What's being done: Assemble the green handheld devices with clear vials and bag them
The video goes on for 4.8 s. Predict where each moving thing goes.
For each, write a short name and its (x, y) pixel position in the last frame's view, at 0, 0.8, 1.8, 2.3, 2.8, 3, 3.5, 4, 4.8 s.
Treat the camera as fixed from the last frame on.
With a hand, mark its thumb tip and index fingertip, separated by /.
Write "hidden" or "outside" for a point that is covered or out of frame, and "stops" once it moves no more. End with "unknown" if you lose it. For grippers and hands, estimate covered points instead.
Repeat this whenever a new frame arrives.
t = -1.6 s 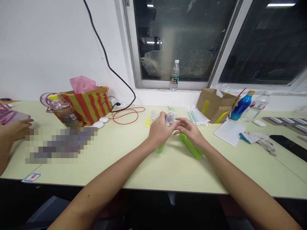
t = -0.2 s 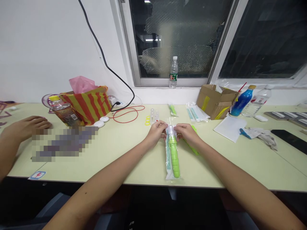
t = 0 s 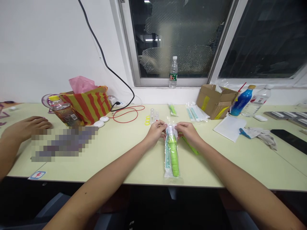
right hand: (175, 127)/(175, 130) (175, 123)/(175, 128) (175, 125)/(174, 125) (176, 124)/(174, 122) (177, 125)/(175, 122) (178, 126)/(176, 124) (178, 126)/(176, 126) (179, 128)/(178, 129) (178, 126)/(181, 125)

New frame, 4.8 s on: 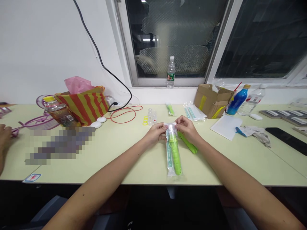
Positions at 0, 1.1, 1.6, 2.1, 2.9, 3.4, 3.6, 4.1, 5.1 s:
green device in clear plastic bag: (174, 150) (174, 138) (167, 122) (164, 108) stops
green plastic handheld device: hidden (185, 142) (185, 142) (185, 142) (185, 142) (185, 142) (185, 142) (185, 141) (170, 132)
small yellow rubber ring: (145, 123) (145, 123) (145, 123) (145, 123) (145, 123) (144, 121) (144, 121) (142, 121) (160, 124)
left hand: (170, 127)/(168, 130) (161, 120)/(160, 122) (153, 113)/(154, 117) (172, 138)/(173, 141) (172, 137)/(172, 141) (154, 121)/(156, 121) (145, 119)/(147, 116) (139, 123)/(143, 120) (158, 123)/(158, 125)
right hand: (175, 126)/(178, 125) (174, 122)/(169, 127) (184, 133)/(180, 133) (166, 111)/(166, 109) (167, 116)/(167, 113) (194, 111)/(195, 110) (189, 114)/(187, 114) (175, 132)/(179, 131) (161, 132)/(164, 124)

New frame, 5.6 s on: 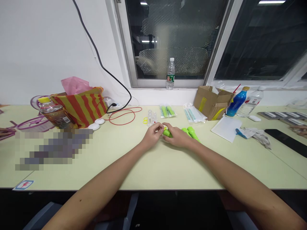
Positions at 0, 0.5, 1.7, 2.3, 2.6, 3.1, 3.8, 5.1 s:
small yellow rubber ring: (165, 127) (164, 129) (162, 129) (162, 128) (164, 128) (168, 131) (167, 126) (172, 133)
left hand: (164, 129)/(163, 131) (164, 130)/(163, 131) (162, 127)/(162, 125) (162, 127)/(161, 126) (161, 128)/(163, 123) (163, 131)/(162, 116) (161, 130)/(162, 119) (163, 132)/(163, 112)
right hand: (165, 137)/(163, 125) (165, 136)/(164, 132) (163, 131)/(166, 132) (163, 127)/(166, 127) (161, 132)/(166, 126) (167, 139)/(168, 129) (167, 129)/(167, 121) (174, 139)/(180, 142)

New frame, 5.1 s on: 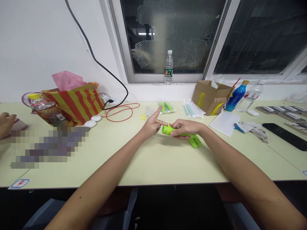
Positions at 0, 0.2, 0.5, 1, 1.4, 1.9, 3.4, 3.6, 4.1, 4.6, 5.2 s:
green plastic handheld device: (177, 133) (179, 129) (176, 129) (176, 126) (174, 127) (174, 126) (169, 129) (169, 129) (170, 130) (170, 132) (174, 130)
small yellow rubber ring: (169, 129) (171, 125) (167, 122) (168, 119) (165, 119) (165, 119) (167, 121) (166, 122) (168, 122) (168, 125) (173, 122)
left hand: (161, 128)/(161, 108) (160, 128)/(161, 108) (161, 129)/(163, 110) (163, 122)/(163, 115) (164, 122)/(162, 121) (166, 121)/(163, 121) (167, 122)/(162, 118) (167, 123)/(162, 119) (164, 122)/(164, 121) (165, 124)/(164, 125) (165, 128)/(171, 123)
right hand: (171, 135)/(178, 138) (174, 127)/(177, 133) (168, 122)/(171, 129) (169, 119)/(172, 127) (166, 119)/(169, 126) (167, 118)/(170, 126) (169, 120)/(168, 121) (167, 122)/(169, 122) (171, 119)/(168, 120) (169, 120)/(167, 123) (173, 117)/(171, 121)

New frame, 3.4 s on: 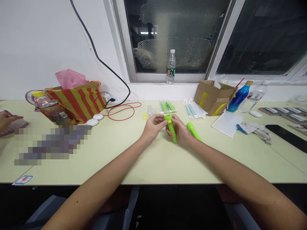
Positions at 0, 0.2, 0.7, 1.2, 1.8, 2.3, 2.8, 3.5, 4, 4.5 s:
green plastic handheld device: (171, 128) (171, 129) (172, 129) (171, 131) (176, 129) (181, 123) (176, 126) (172, 132) stops
small yellow rubber ring: (169, 121) (168, 121) (170, 122) (169, 124) (175, 121) (182, 113) (175, 116) (167, 123) stops
clear vial with red dot: hidden hidden hidden (154, 117) (154, 117) (155, 115) (155, 113) (161, 114) (167, 114) (165, 114)
left hand: (169, 122)/(164, 117) (169, 122)/(164, 118) (166, 122)/(166, 120) (167, 124)/(166, 124) (167, 128)/(173, 122) (155, 114)/(158, 109) (158, 115)/(160, 114) (160, 112)/(159, 110) (148, 114)/(147, 109) (153, 115)/(150, 114)
right hand: (171, 119)/(170, 120) (170, 122)/(171, 121) (173, 118)/(170, 120) (171, 119)/(169, 123) (175, 116)/(173, 120) (179, 112)/(179, 113) (172, 118)/(173, 119) (166, 125)/(162, 119) (169, 123)/(166, 115) (168, 123)/(164, 116)

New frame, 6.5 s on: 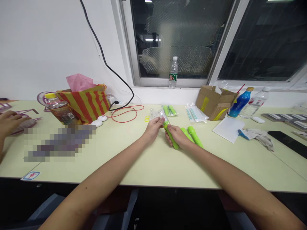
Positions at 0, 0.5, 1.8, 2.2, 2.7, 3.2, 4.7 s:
left hand: (165, 119)/(166, 122) (165, 119)/(167, 119) (169, 121)/(167, 119) (167, 120)/(167, 119) (165, 118)/(163, 116) (166, 118)/(164, 116) (165, 118)/(169, 120)
right hand: (168, 124)/(167, 133) (168, 124)/(166, 133) (166, 127)/(167, 132) (168, 125)/(165, 132) (165, 128)/(168, 127) (167, 126)/(167, 128) (168, 123)/(165, 128)

